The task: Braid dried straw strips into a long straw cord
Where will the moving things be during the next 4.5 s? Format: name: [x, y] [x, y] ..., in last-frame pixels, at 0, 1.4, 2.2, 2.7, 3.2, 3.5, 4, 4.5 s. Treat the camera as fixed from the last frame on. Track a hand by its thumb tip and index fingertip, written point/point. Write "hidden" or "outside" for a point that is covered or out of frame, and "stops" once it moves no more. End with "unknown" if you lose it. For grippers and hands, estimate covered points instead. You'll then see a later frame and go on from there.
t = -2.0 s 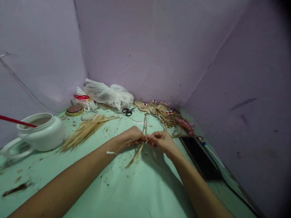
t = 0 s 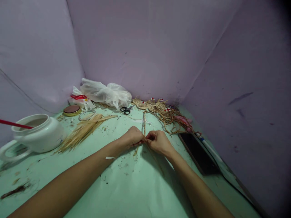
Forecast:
long dried straw strip: hidden hidden hidden hidden hidden hidden [85, 127] [128, 149]
left hand: [144, 142]/[142, 142] [143, 142]/[143, 143] [132, 136]/[134, 135] [136, 151]/[137, 151] [100, 107]/[94, 107] [104, 112]/[105, 111] [109, 118]/[108, 118] [129, 139]/[129, 140]

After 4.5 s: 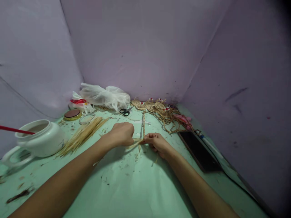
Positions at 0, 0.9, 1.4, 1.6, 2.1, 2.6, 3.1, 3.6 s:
long dried straw strip: [127, 150] [124, 148] hidden hidden hidden hidden [120, 152] [123, 154]
left hand: [129, 140]/[128, 141] [126, 141]/[128, 143] [139, 143]/[138, 145] [143, 145]/[141, 148] [143, 138]/[143, 136] [140, 143]/[139, 145] [134, 137]/[133, 138] [138, 143]/[139, 144]

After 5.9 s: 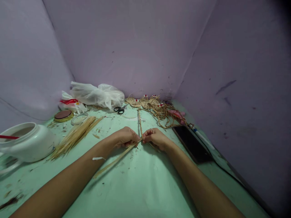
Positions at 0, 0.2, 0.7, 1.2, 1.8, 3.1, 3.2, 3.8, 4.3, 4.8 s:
long dried straw strip: [116, 160] [114, 156] [120, 171] [120, 169] [119, 166] [118, 161] [124, 165] [122, 168] [118, 163] [117, 164]
right hand: [145, 141]/[144, 140] [144, 141]/[143, 139] [144, 141]/[143, 139] [144, 140]/[143, 139] [142, 140]/[142, 139] [142, 139]/[143, 137] [142, 139]/[143, 137] [141, 138]/[140, 135] [141, 139]/[141, 138] [139, 142]/[141, 139]

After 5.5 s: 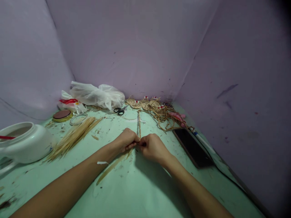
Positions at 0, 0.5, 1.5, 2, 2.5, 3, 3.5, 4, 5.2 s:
long dried straw strip: [115, 164] [116, 162] [113, 168] [155, 176] [162, 163] [166, 168] [154, 155] [155, 159] [153, 164]
right hand: [141, 148]/[138, 152] [140, 141]/[141, 142] [141, 142]/[141, 144] [143, 142]/[143, 141] [140, 141]/[142, 142] [143, 144]/[144, 147] [143, 138]/[144, 140] [155, 163]/[158, 159] [160, 150]/[160, 145]

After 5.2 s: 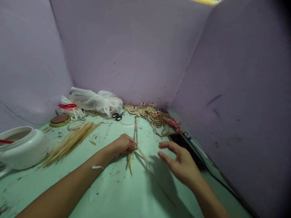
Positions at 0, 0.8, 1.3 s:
long dried straw strip: [149, 169] [144, 180] [147, 177]
left hand: [137, 149]/[135, 150] [131, 150]/[131, 152] [134, 148]/[133, 150]
right hand: [156, 154]/[156, 150] [135, 148]/[135, 151] [135, 147]/[137, 148]

